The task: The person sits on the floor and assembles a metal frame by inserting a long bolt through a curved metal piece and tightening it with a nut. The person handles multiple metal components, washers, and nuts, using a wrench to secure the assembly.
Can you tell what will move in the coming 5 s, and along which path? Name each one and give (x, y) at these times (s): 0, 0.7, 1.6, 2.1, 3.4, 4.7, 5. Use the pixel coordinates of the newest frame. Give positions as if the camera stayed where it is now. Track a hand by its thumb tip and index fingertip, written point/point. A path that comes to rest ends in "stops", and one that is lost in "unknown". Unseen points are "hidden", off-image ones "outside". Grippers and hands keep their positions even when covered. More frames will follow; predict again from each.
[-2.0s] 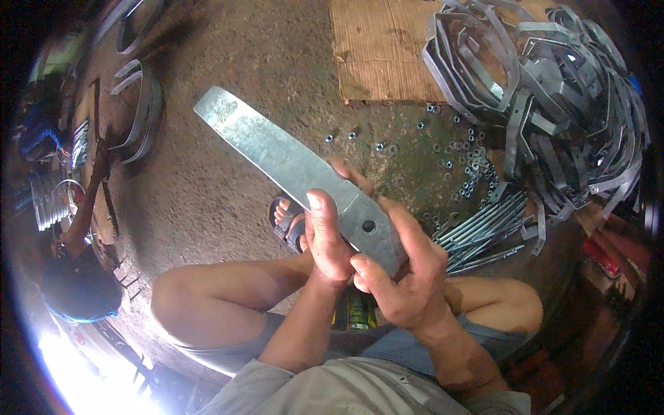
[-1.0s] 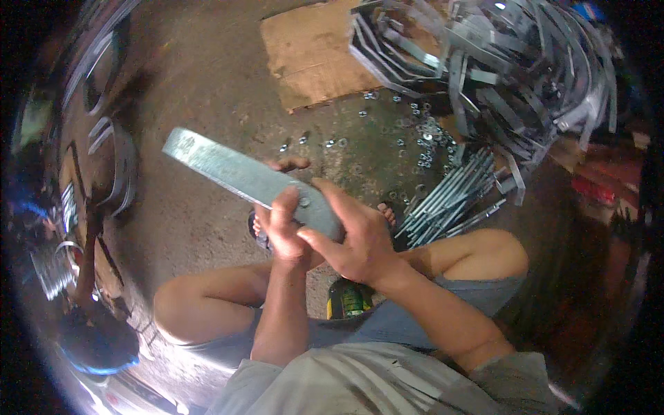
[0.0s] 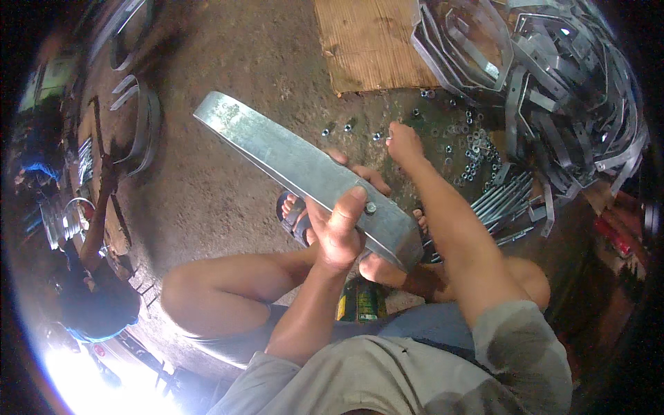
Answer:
curved metal frame with long bolt: (309, 174) (292, 167) (296, 165) (295, 163) (322, 170) (301, 158) (308, 160)
small metal washer: (390, 141) hidden (371, 203) hidden (365, 203) (381, 199) (382, 202)
left hand: (362, 192)/(343, 156) (352, 188)/(336, 153) (365, 189)/(347, 151) (361, 188)/(341, 150) (353, 192)/(334, 153) (372, 186)/(350, 149) (371, 182)/(355, 153)
right hand: (391, 141)/(394, 134) (366, 203)/(370, 190) (382, 228)/(397, 196) (375, 218)/(378, 197) (367, 221)/(377, 173) (394, 191)/(398, 184) (401, 175)/(402, 181)

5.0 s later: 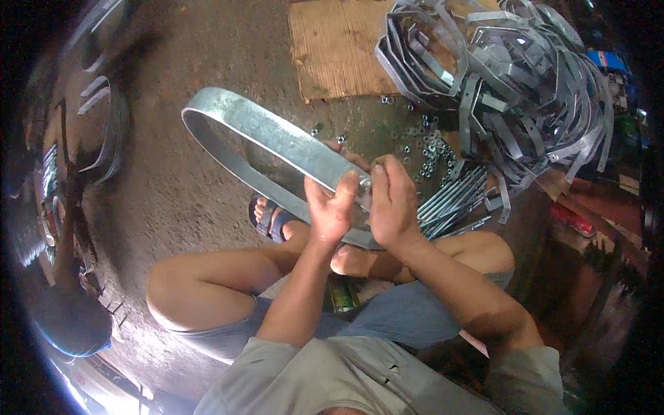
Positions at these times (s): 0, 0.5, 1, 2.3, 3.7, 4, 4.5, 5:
curved metal frame with long bolt: (296, 156) (299, 159) (276, 161) stops
small metal washer: (364, 191) (350, 184) hidden hidden hidden hidden hidden hidden
left hand: (354, 174)/(338, 149) (334, 164)/(276, 125) (365, 126)/(342, 139) (348, 115)/(337, 110) (339, 112)/(328, 95) stops
right hand: (379, 167)/(379, 174) (368, 167)/(369, 170) (377, 165)/(371, 158) (367, 184)/(369, 167) (360, 182)/(373, 169) (358, 186)/(369, 166) (364, 186)/(368, 167) (367, 186)/(372, 168)

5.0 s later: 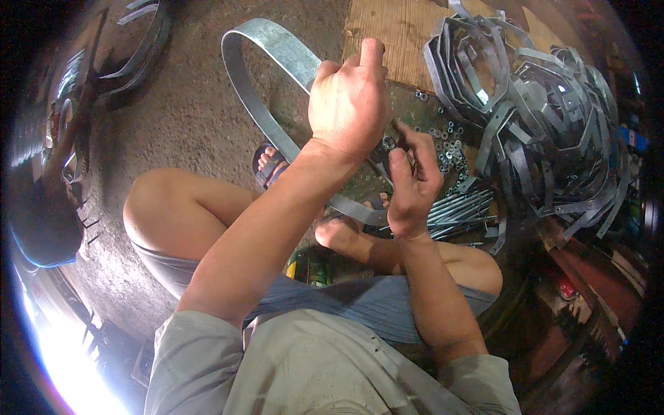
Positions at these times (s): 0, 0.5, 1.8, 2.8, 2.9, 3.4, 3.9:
curved metal frame with long bolt: (303, 104) (302, 104) (306, 102) (337, 128) (343, 120) (353, 122) (350, 127)
left hand: (378, 75)/(374, 54) (380, 73)/(374, 54) (382, 72)/(376, 55) (351, 52)/(335, 39) (299, 88)/(284, 85) (319, 176)/(322, 184) (257, 159)/(287, 160)
right hand: (386, 152)/(395, 136) (393, 158)/(399, 153) (408, 150)/(405, 134) (403, 114)/(418, 93) (411, 114)/(424, 94) (427, 122)/(432, 117) (414, 135)/(418, 138)

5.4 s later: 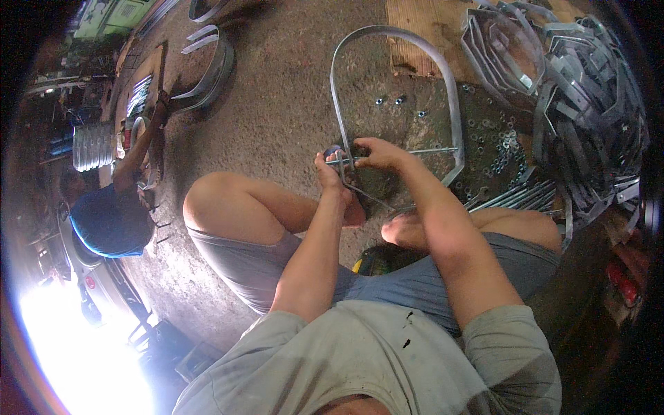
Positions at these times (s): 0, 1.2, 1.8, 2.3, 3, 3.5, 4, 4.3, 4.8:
curved metal frame with long bolt: (397, 119) (398, 119) (408, 116) (423, 108) (407, 118) (399, 116) (385, 119) (388, 111) (396, 105)
left hand: (314, 152)/(333, 153) (330, 132)/(350, 145) (337, 130)/(360, 149) (345, 130)/(363, 146) (326, 155)/(340, 153) (328, 150)/(341, 153) (310, 150)/(326, 149) (325, 142)/(335, 140) (321, 138)/(331, 139)
right hand: (350, 164)/(348, 147) (339, 133)/(340, 145) (333, 77)/(341, 97) (351, 70)/(355, 82) (351, 74)/(360, 79) (426, 92)/(418, 100) (385, 28)/(396, 34) unknown

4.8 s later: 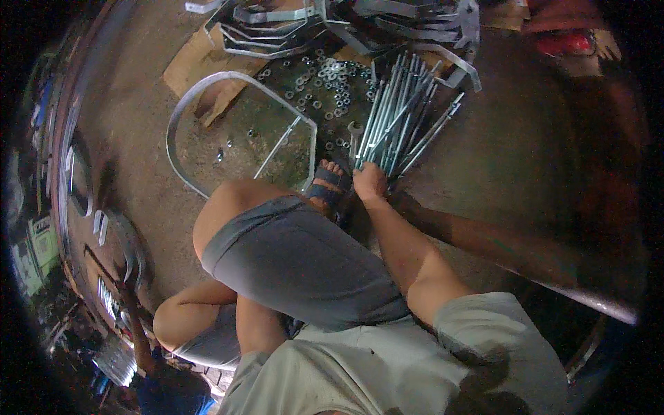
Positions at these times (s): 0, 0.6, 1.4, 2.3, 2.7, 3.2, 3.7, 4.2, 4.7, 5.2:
curved metal frame with long bolt: (244, 140) (239, 151) (251, 145) (251, 143) (252, 144) (252, 141) (263, 137) (261, 138) (261, 140) (251, 143)
open-end wrench: (354, 143) hidden hidden (371, 121) outside (226, 185) (236, 185) (249, 172) (244, 200) (238, 172)
left hand: (222, 216)/(228, 209) (226, 219)/(228, 215) (230, 219)/(235, 217) (230, 217)/(236, 215) (232, 214)/(240, 212) (236, 217)/(241, 206) (249, 218)/(251, 206) (247, 213)/(253, 206) (248, 215)/(252, 203) (240, 215)/(243, 207)
right hand: (359, 169)/(365, 168) (359, 132)/(371, 124) (355, 139)/(366, 138) (364, 128)/(370, 121) outside (232, 179)/(227, 179) (240, 187)/(236, 186) (249, 189)/(243, 189) (248, 197)/(245, 195) (244, 181)/(246, 182)

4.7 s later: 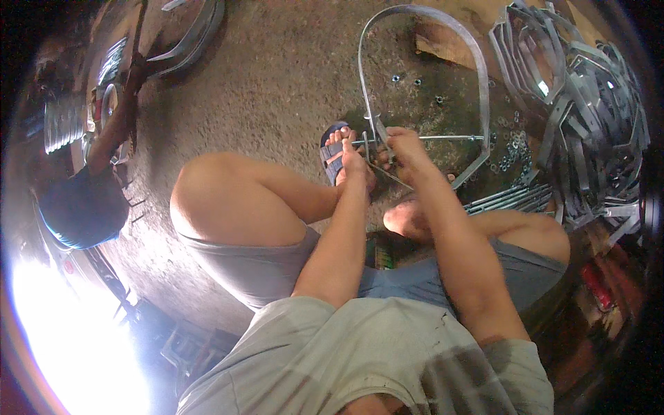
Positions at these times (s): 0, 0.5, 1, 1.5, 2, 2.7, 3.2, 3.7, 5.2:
curved metal frame with long bolt: (424, 104) (427, 102) (426, 101) (426, 96) (424, 95) (420, 88) (421, 89) (418, 90) (413, 62)
open-end wrench: (382, 135) (408, 113) (460, 128) (456, 117) (445, 112) (493, 144) (483, 145) (486, 159) hidden
left hand: (343, 136)/(353, 130) (345, 132)/(354, 129) (349, 121)/(363, 130) (348, 106)/(372, 119) (336, 124)/(341, 124) (371, 136)/(354, 132) (374, 131)/(359, 137) (372, 133)/(353, 136) (426, 17)/(417, 20)
right hand: (387, 138)/(383, 131) (402, 124)/(400, 126) (449, 124)/(442, 125) (448, 113)/(444, 116) (435, 109)/(433, 113) (481, 144)/(483, 149) (474, 142)/(487, 150) (458, 145)/(467, 154) (463, 120)/(489, 98)

